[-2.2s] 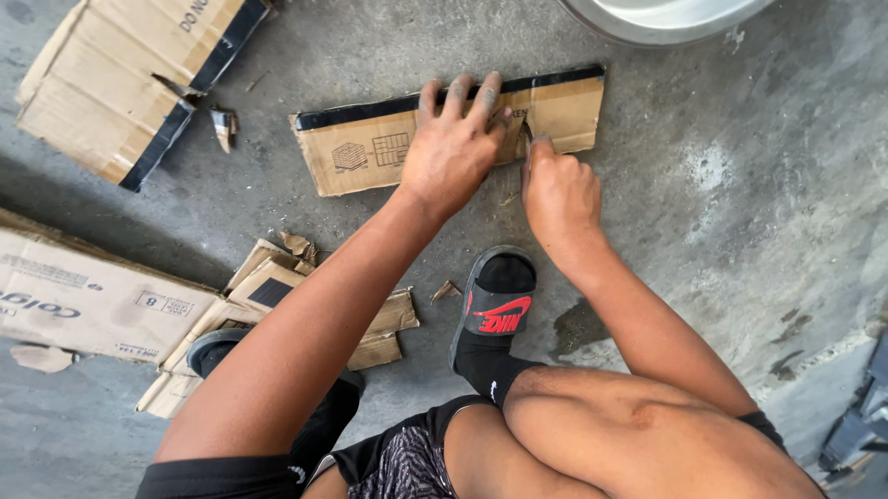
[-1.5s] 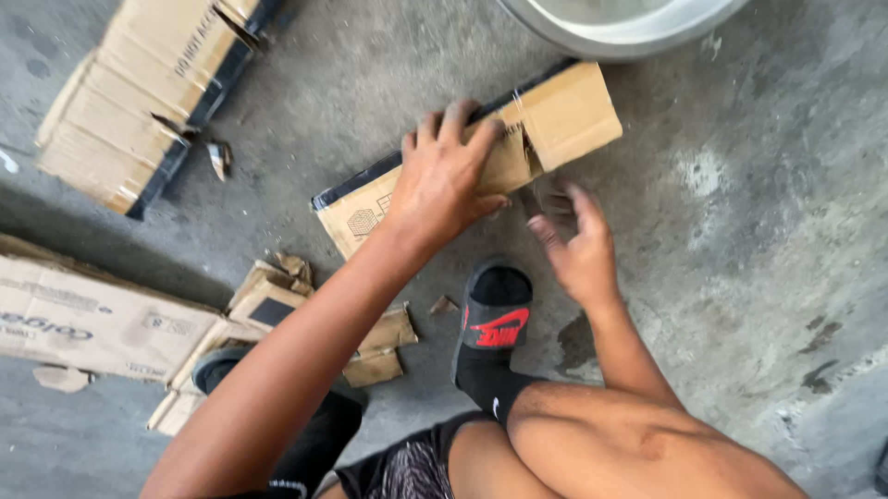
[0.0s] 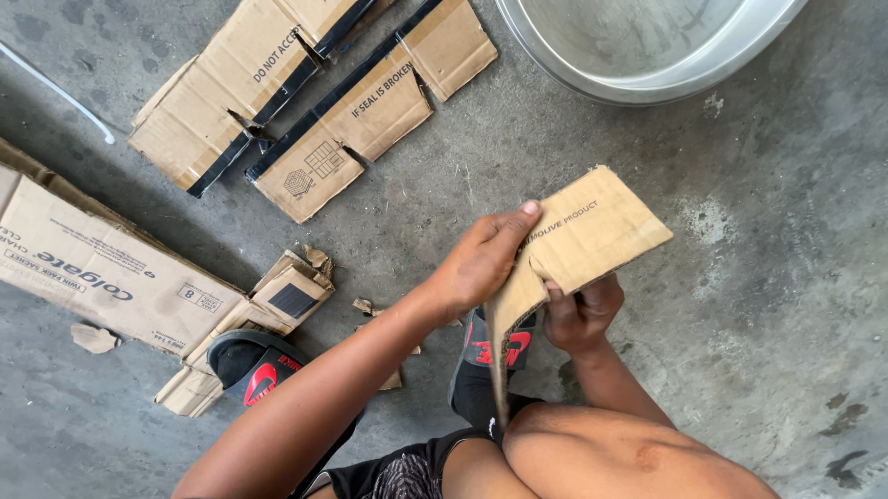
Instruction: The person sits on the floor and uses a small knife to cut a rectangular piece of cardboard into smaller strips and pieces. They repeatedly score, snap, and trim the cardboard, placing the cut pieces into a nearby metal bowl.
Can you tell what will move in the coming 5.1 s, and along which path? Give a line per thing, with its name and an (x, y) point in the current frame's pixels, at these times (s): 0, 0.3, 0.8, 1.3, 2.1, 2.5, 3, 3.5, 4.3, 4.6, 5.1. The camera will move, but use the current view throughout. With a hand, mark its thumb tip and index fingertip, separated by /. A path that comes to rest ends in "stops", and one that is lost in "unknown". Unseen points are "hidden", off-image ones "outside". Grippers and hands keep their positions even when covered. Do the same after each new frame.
black-taped cardboard strip printed IF SEAL IS BROKEN: (372, 111) (372, 111) (372, 111) (372, 111) (372, 111) (372, 111) (372, 111) (372, 111) (372, 111) (402, 158) (452, 236)
plain cardboard strip printed Colgate-Palmolive product: (555, 263) (521, 260) (501, 222) (522, 260) (514, 282) (499, 253) (541, 229) (484, 194) (383, 105) (369, 122) (460, 208)
left hand: (536, 200)/(549, 244) (520, 173)/(524, 238) (492, 209)/(498, 201) (526, 285)/(537, 250) (490, 300)/(497, 289) (468, 295)/(422, 180) (499, 280)/(510, 241) (471, 225)/(459, 185) (352, 209)/(321, 131) (330, 221)/(280, 131) (365, 256)/(378, 180)
right hand: (551, 276)/(546, 265) (486, 318)/(496, 300) (541, 243)/(523, 233) (566, 298)/(542, 280) (518, 293)/(525, 290) (548, 268)/(532, 280) (530, 264)/(526, 247) (582, 225)/(608, 181) (460, 111)/(498, 70) (454, 135)/(394, 23) (570, 239)/(542, 197)

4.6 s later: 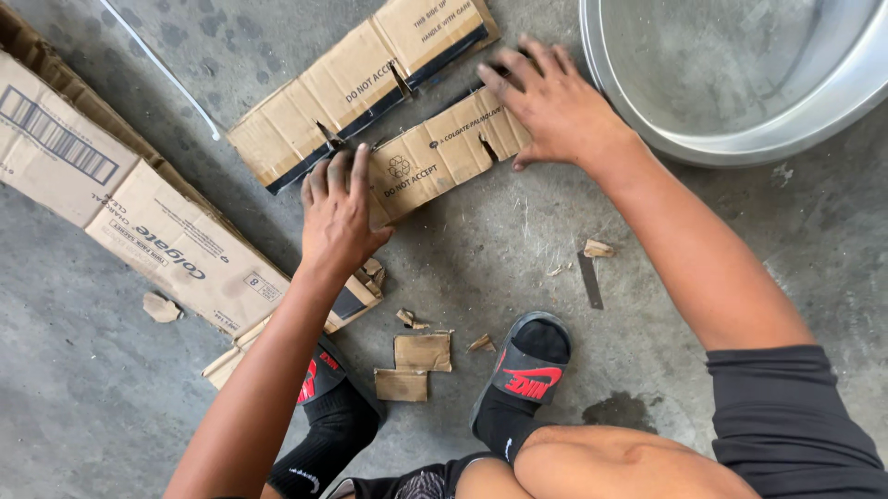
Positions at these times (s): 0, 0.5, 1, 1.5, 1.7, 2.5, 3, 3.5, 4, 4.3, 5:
black-taped cardboard strip printed IF SEAL IS BROKEN: (477, 189) (511, 271) (504, 205) (497, 257) (507, 264) (520, 265) (503, 238) (495, 228) (553, 215) (499, 191) (495, 181)
plain cardboard strip printed Colgate-Palmolive product: (444, 152) (517, 241) (448, 197) (369, 146) (334, 123) stops
left hand: (389, 236)/(362, 150) (422, 276)/(447, 209) (507, 254)/(499, 213) (499, 257)/(496, 212) (497, 243)/(488, 159) (476, 258)/(481, 230) (416, 290)/(422, 199) (429, 259)/(384, 178) (468, 198)/(452, 188) (412, 167)/(407, 150) (523, 211)/(547, 187)
right hand: (518, 172)/(482, 67) (619, 289)/(594, 242) (522, 328)/(482, 308) (575, 293)/(568, 208) (583, 308)/(562, 231) (544, 326)/(557, 287) (578, 277)/(573, 206) (568, 276)/(553, 217) (555, 265)/(552, 204) (573, 253)/(576, 194) (576, 255)/(600, 198)

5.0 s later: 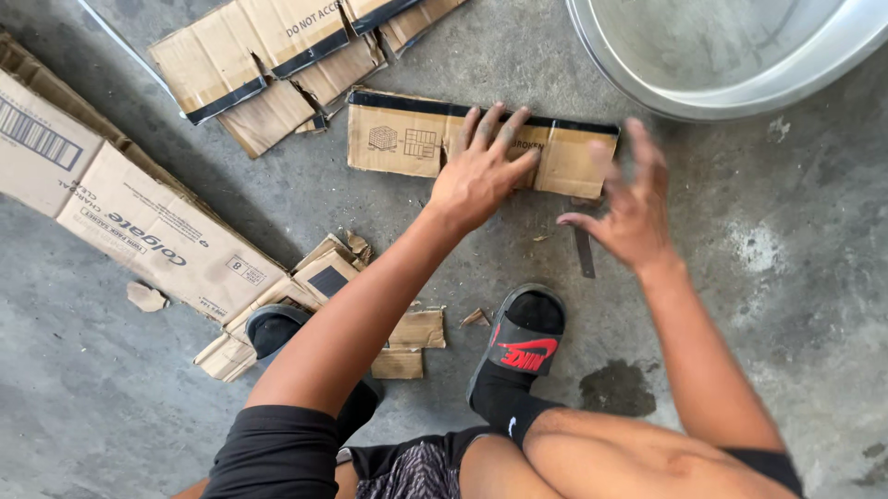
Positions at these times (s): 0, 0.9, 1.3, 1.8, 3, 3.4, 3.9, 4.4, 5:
black-taped cardboard strip printed IF SEAL IS BROKEN: (479, 146) (476, 162) (474, 161) (475, 158) (476, 168) stops
small dark knife blade: (584, 252) (644, 170) (652, 174) (649, 166) (545, 177) (537, 168) (532, 184) (543, 171) (540, 171)
left hand: (510, 179)/(534, 152) (507, 205)/(531, 119) (501, 202)/(533, 121) (497, 194)/(531, 120) (505, 199)/(520, 123) (507, 185)/(523, 122) (509, 177)/(522, 121) (510, 176)/(522, 121) (516, 166)/(523, 121)
right hand: (566, 222)/(589, 160) (626, 201)/(618, 189) (634, 198)/(619, 200) (637, 186)/(625, 190) (546, 208)/(551, 186) (538, 199)/(550, 185) (538, 221)/(542, 221) (552, 191)/(560, 192) (554, 202)/(560, 197)

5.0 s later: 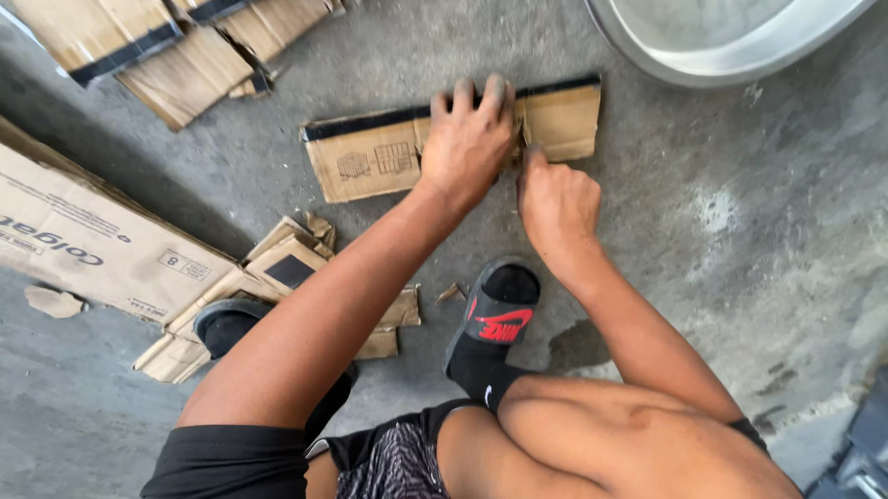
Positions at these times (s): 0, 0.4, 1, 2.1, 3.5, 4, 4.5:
black-taped cardboard strip printed IF SEAL IS BROKEN: (452, 139) (451, 138) (450, 135) (507, 218) (518, 261) (513, 247) (501, 254)
plain brown notched cardboard strip: hidden hidden hidden hidden hidden (632, 194) (597, 168)
small dark knife blade: (523, 141) (542, 167) (528, 138) hidden (561, 197) stops
left hand: (493, 132)/(501, 82) (491, 136)/(501, 80) (486, 142)/(499, 83) (520, 256)/(484, 160) (519, 296)/(537, 205) (510, 279)/(530, 175) (510, 290)/(521, 186)
right hand: (533, 172)/(538, 166) (542, 184)/(549, 187) (531, 155)/(541, 162) (548, 228)/(533, 210) (538, 266)/(534, 264) (536, 257)/(528, 251) (527, 252)/(521, 244)

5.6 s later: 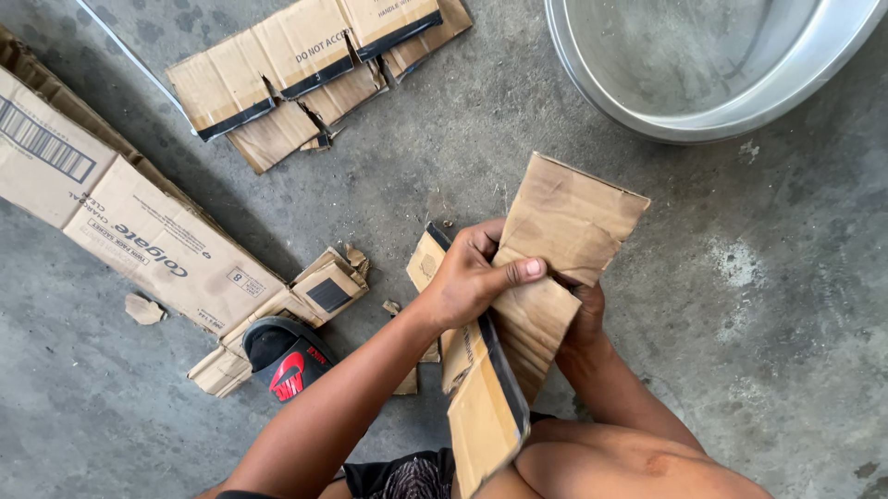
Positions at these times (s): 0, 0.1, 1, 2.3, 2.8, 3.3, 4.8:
plain cardboard strip printed Colgate-Palmolive product: (333, 104) (333, 104) (333, 104) (333, 104) (333, 104) (333, 104) (485, 6)
black-taped cardboard strip printed DO NOT ACCEPT: (305, 53) (305, 53) (305, 53) (226, 77) (218, 126) (167, 92) (177, 109)
plain brown notched cardboard strip: (555, 270) (558, 280) (493, 180) (318, 51) outside (203, 19) (233, 14)
left hand: (541, 269)/(549, 242) (547, 285)/(553, 257) (496, 185)/(492, 169) (272, 157)/outside (262, 188)/(188, 35) (157, 51)/(218, 61) (175, 78)/(222, 75)
right hand: (574, 266)/(545, 238) (573, 282)/(552, 243) (513, 264)/(550, 181) (339, 114)/(344, 76) (317, 94)/(308, 70) (370, 179)/(359, 138) (481, 32)/outside

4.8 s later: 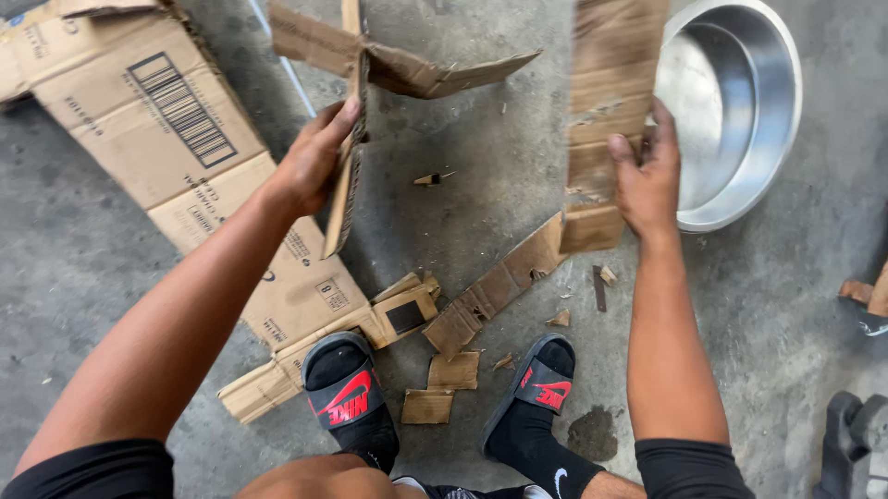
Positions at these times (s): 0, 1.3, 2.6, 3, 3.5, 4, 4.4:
black-taped cardboard strip printed IF SEAL IS BROKEN: (497, 286) (518, 181) (511, 213) (511, 213) (511, 213) (511, 213) (440, 221)
plain cardboard strip printed Colgate-Palmolive product: (610, 125) (578, 143) (548, 114) (540, 137) (519, 136) (526, 139) (531, 131)
black-taped cardboard strip printed DO NOT ACCEPT: (347, 132) (475, 148) (456, 124) stops
plain brown notched cardboard strip: (402, 69) (507, 23) (484, 115) (480, 109) (481, 81) (474, 98) (474, 98)
left hand: (354, 107)/(345, 106) (445, 148)/(450, 127) (483, 142)/(483, 98) (508, 112)/(514, 106) (498, 96)/(508, 68) (502, 122)/(511, 55) (479, 256)/(492, 243)
right hand: (611, 140)/(644, 97) (522, 212)/(526, 183) (565, 127)/(594, 99) (548, 125)/(574, 97) (529, 112)/(514, 92) (536, 122)/(521, 99) (568, 146)/(543, 103)

